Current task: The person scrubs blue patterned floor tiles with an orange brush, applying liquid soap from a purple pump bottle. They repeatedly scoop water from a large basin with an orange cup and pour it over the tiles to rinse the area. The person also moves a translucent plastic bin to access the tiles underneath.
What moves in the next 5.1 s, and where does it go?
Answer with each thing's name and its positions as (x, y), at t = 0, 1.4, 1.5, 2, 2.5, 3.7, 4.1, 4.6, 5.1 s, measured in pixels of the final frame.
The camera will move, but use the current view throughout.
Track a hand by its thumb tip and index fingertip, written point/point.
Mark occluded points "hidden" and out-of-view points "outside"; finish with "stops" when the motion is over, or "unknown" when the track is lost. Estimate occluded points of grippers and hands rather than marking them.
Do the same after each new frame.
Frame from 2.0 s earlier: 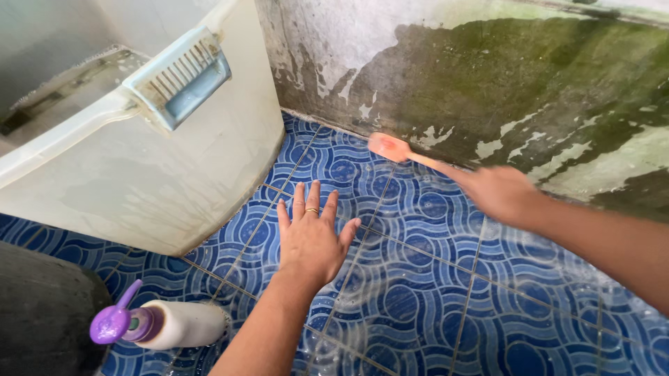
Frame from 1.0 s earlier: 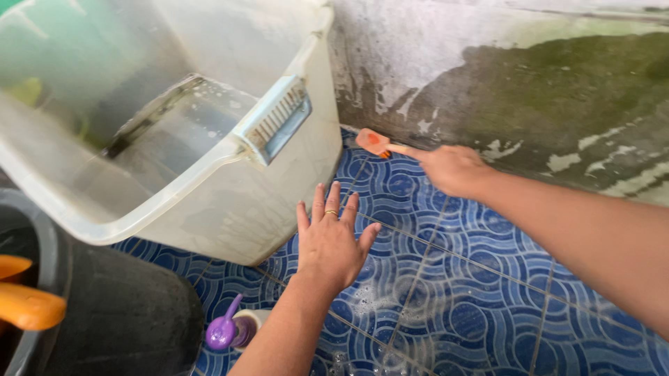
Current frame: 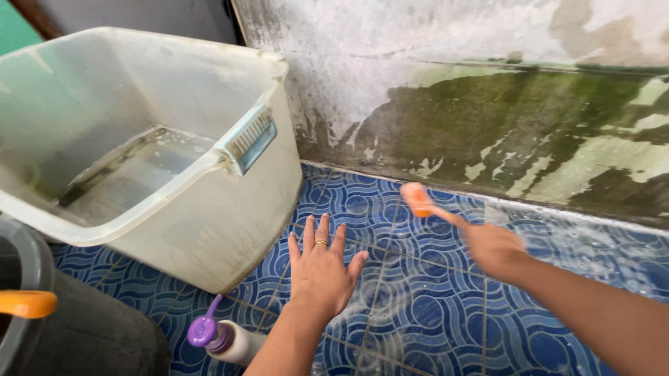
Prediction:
orange long-handled scrub brush: (456, 220) (511, 269) (565, 266) (482, 245) (463, 192) (410, 210) (453, 202) (504, 223) (398, 220)
left hand: (364, 252)/(340, 221) (394, 259)/(368, 226) (396, 261)/(373, 224) (383, 254)/(357, 224) (375, 247)/(354, 222) (376, 253)/(354, 228) (380, 255)/(359, 230) (364, 255)/(342, 229) (370, 258)/(346, 230)
right hand: (474, 238)/(455, 216) (521, 280)/(525, 287) (568, 282)/(556, 255) (495, 256)/(499, 258) (473, 199)/(458, 185) (431, 225)/(404, 207) (462, 212)/(450, 200) (527, 244)/(507, 219) (411, 234)/(393, 219)

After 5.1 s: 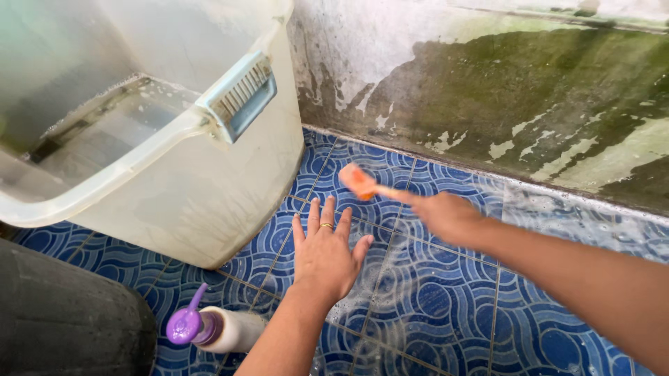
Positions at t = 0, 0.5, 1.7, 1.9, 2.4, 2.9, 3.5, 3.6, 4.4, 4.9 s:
orange long-handled scrub brush: (402, 196) (491, 220) (556, 274) (477, 296) (550, 296) (582, 293) (488, 278) (525, 248) (374, 243) (314, 231)
left hand: (370, 237)/(346, 205) (371, 243)/(346, 209) (423, 262)/(395, 218) (422, 265)/(397, 219) (414, 270)/(385, 226) (414, 272)/(387, 226) (393, 265)/(368, 222) (384, 264)/(358, 222) (254, 257)/(243, 219) (211, 276)/(197, 231)
right hand: (417, 212)/(397, 195) (497, 229)/(483, 209) (564, 296)/(549, 263) (487, 319)/(477, 291) (560, 317)/(545, 284) (590, 317)/(572, 282) (511, 301)/(488, 268) (535, 266)/(514, 235) (355, 222)/(351, 224) (321, 205)/(311, 194)

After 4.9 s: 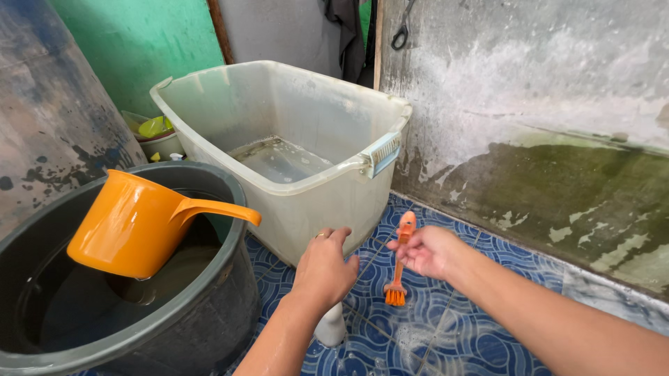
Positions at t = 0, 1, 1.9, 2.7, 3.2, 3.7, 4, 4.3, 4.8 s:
orange long-handled scrub brush: (400, 261) (383, 241) stops
orange plastic scoop cup: (136, 227) (136, 227) (125, 233) (103, 214) (163, 233) (165, 144) (271, 93) (318, 99) (340, 98)
left hand: (354, 260)/(345, 233) (333, 249)/(329, 226) (228, 189)/(223, 201) (165, 241)/(167, 250) (180, 244)/(171, 248) (197, 144)/(186, 151) (286, 105)/(274, 107) (326, 116)/(324, 117) (344, 129)/(340, 134)
right hand: (409, 242)/(400, 234) (366, 219)/(381, 221) (374, 209)/(392, 209) (376, 173)/(381, 138) (378, 190)/(387, 170) (412, 172)/(424, 162) (414, 162)/(413, 166) (413, 160)/(410, 161) (391, 169)/(391, 167)

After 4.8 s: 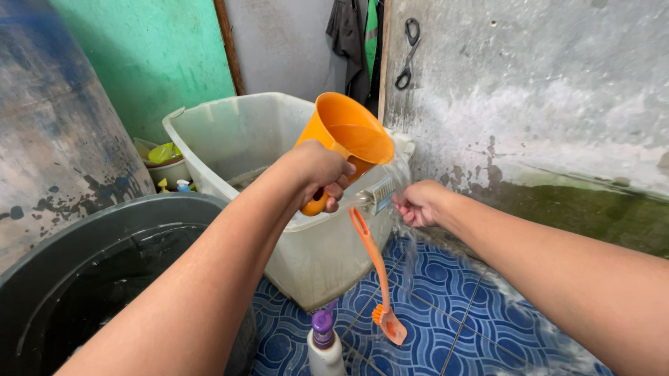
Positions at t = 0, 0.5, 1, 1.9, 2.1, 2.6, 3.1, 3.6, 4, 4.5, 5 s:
orange plastic scoop cup: (347, 141) (364, 136) (382, 134) (482, 155) (547, 153) (551, 128) (393, 59) (127, 212) (167, 247) (226, 141) (457, 159)
left hand: (351, 166)/(346, 170) (367, 158)/(365, 160) (379, 159)/(379, 158) (468, 197)/(463, 194) (495, 215)/(493, 213) (479, 198)/(480, 193) (379, 143)/(366, 145) (164, 272)/(161, 267) (191, 258)/(191, 262) (272, 173)/(267, 190) (447, 190)/(434, 202)
right hand: (396, 203)/(395, 200) (424, 216)/(427, 218) (493, 238)/(492, 241) (574, 282)/(573, 285) (590, 282)/(588, 285) (593, 275)/(597, 278) (525, 246)/(532, 242) (434, 212)/(440, 205) (422, 221)/(429, 217) (471, 213)/(477, 212) (505, 234)/(506, 239)

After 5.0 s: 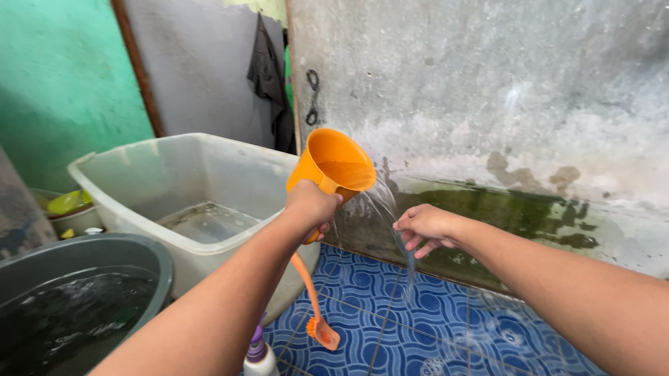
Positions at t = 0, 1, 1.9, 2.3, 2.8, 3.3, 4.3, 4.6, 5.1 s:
orange long-handled scrub brush: (309, 284) (309, 284) (309, 284) (305, 287) (315, 284) (396, 292) (521, 347) (516, 359) (515, 364)
orange plastic scoop cup: (332, 169) (453, 193) (137, 167) (26, 324) (63, 324) (63, 324) hidden hidden hidden
white soap bottle with purple pump: (260, 361) (260, 361) (260, 361) (260, 361) (260, 361) (294, 366) (428, 326) (446, 323) (461, 319)
left hand: (340, 197)/(331, 208) (419, 246)/(409, 241) (200, 205)/(186, 213) (115, 299)/(68, 304) (245, 311)/(244, 295) (303, 327)/(303, 320) (425, 302)/(422, 296) (436, 304)/(429, 275) (458, 319)/(440, 272)
right hand: (396, 227)/(399, 231) (447, 258)/(447, 267) (366, 250)/(366, 249) (289, 256)/(299, 243) (295, 262)/(298, 259) (416, 261)/(406, 272) outside outside outside

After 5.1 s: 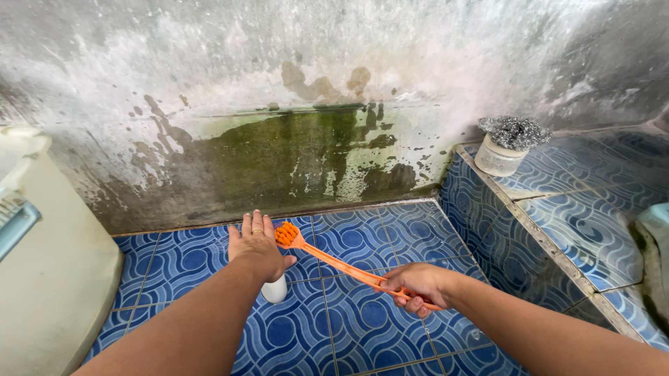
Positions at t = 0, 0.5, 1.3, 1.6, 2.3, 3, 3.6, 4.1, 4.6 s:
orange long-handled scrub brush: (355, 273) (366, 260) (442, 259) (402, 284) (422, 268) (436, 240) (414, 237) (360, 243) (421, 232)
white soap bottle with purple pump: (273, 282) (274, 278) (232, 244) stops
left hand: (295, 259)/(266, 215) (278, 252)/(265, 214) (238, 244)/(231, 222) (292, 255)/(290, 214) (306, 266)/(294, 227) (303, 256)/(293, 220) (299, 248)/(288, 215) (302, 248)/(292, 217) (311, 250)/(303, 219)
right hand: (385, 286)/(377, 294) (399, 283)/(392, 280) (448, 266)/(451, 269) (426, 305)/(403, 274) (439, 281)/(431, 259) (439, 238)/(448, 266) (416, 235)/(425, 263) (372, 256)/(366, 234) (422, 236)/(428, 249)

